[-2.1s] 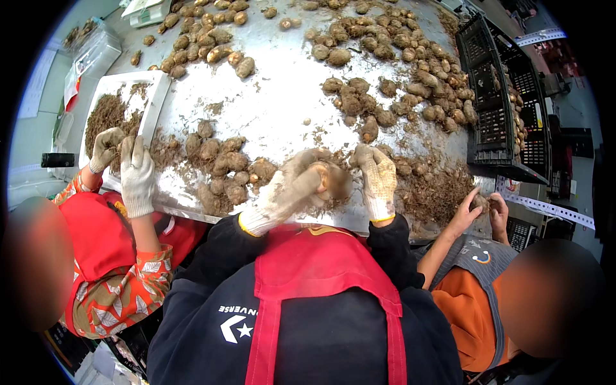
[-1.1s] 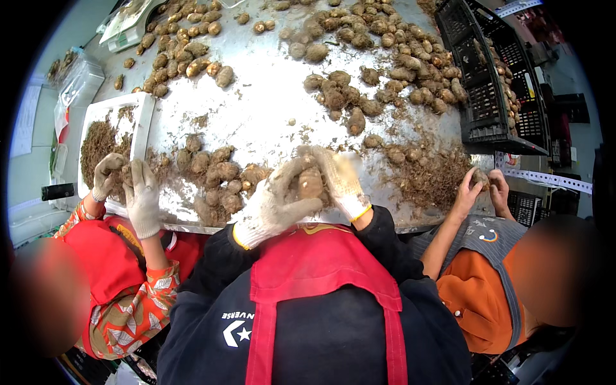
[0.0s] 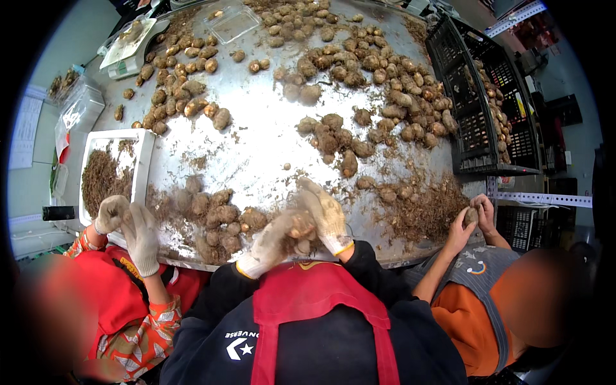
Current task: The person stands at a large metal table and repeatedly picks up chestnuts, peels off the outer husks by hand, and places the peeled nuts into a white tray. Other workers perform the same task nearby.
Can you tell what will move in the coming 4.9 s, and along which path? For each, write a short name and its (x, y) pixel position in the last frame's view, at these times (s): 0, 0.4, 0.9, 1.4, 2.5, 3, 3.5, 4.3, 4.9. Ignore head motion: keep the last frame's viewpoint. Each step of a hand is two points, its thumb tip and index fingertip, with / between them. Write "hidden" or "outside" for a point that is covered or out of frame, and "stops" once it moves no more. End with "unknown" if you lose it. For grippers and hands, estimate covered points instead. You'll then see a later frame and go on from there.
brown oval taro root: (301, 225) (294, 207) (218, 125) (229, 64) stops
large taro root with pale tip: hidden hidden hidden hidden (217, 241) (232, 244) (299, 213) (283, 207) (297, 201)
left hand: (290, 220)/(304, 214) (279, 195)/(296, 194) (201, 141)/(215, 140) (207, 232)/(212, 228) (227, 248)/(203, 235) (207, 234)/(233, 221) (282, 213)/(289, 197) (256, 204)/(291, 203) (278, 193)/(293, 190)
right hand: (307, 197)/(304, 183) (302, 184)/(299, 173) (315, 189)/(317, 170) (312, 213)/(311, 198) (305, 227)/(302, 212) (284, 240)/(280, 213) (297, 213)/(295, 193) (314, 213)/(317, 200) (288, 202)/(296, 181)

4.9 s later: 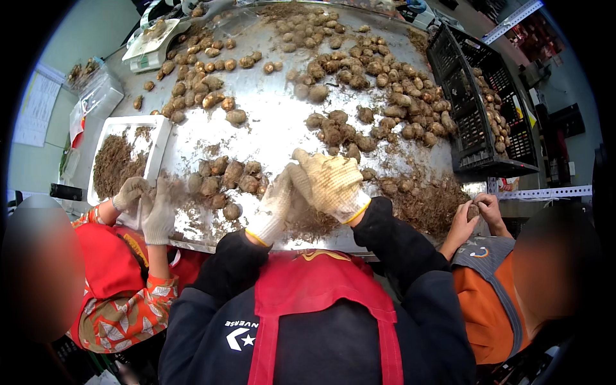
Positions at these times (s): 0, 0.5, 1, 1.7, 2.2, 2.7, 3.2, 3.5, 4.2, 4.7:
large taro root with pale tip: (302, 179) (307, 155) (304, 165) (302, 170) (307, 183) (311, 177) (304, 171) (306, 171) (306, 166) (314, 185)
left hand: (285, 171)/(298, 173) (306, 165)/(304, 153) (305, 159)/(296, 153) (280, 159)/(310, 172) (283, 169)/(310, 188) (284, 166)/(321, 178) (279, 162)/(310, 165) (282, 167)/(310, 171) (296, 171)/(296, 156) (315, 196)/(305, 164)
right hand: (294, 174)/(302, 159) (319, 150)/(310, 129) (312, 144)/(307, 153) (323, 160)/(313, 148) (331, 170)/(332, 162) (340, 149)/(341, 152) (305, 206)/(310, 194) (314, 181)/(318, 172) (319, 184)/(320, 168) (329, 176)/(331, 160)

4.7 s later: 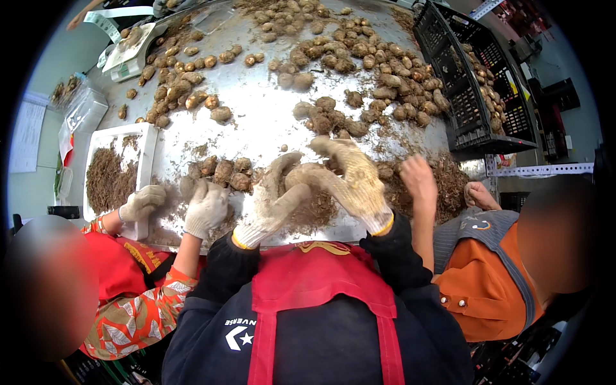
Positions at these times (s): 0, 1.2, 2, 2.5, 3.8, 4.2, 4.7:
large taro root with pale tip: (304, 177) (324, 180) (326, 176) (320, 182) (321, 185) (320, 196) (321, 198)
left hand: (305, 188)/(293, 156) (262, 134)/(267, 135) (303, 167)/(307, 154) (308, 186)/(307, 162) (304, 179)/(305, 163) (310, 179)/(311, 171) (305, 186)/(309, 179)
right hand: (318, 166)/(320, 150) (345, 162)/(322, 169) (352, 168)/(327, 165) (337, 177)/(314, 168) (328, 188)/(330, 164) (312, 204)/(324, 174) (314, 211)/(331, 172)

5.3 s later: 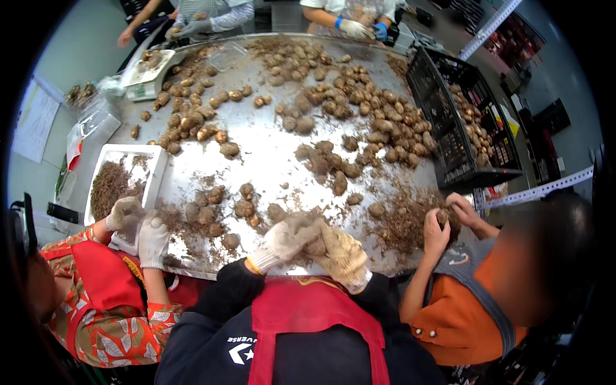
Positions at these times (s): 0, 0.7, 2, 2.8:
large taro root with pale tip: (316, 243) (313, 237) (266, 177) hidden
left hand: (317, 229)/(311, 230) (299, 225)/(312, 225) (252, 173)/(263, 174) (248, 124)/(253, 133)
right hand: (319, 256)/(322, 221) (308, 251)/(320, 214) (303, 252)/(308, 234) (305, 262)/(307, 254)

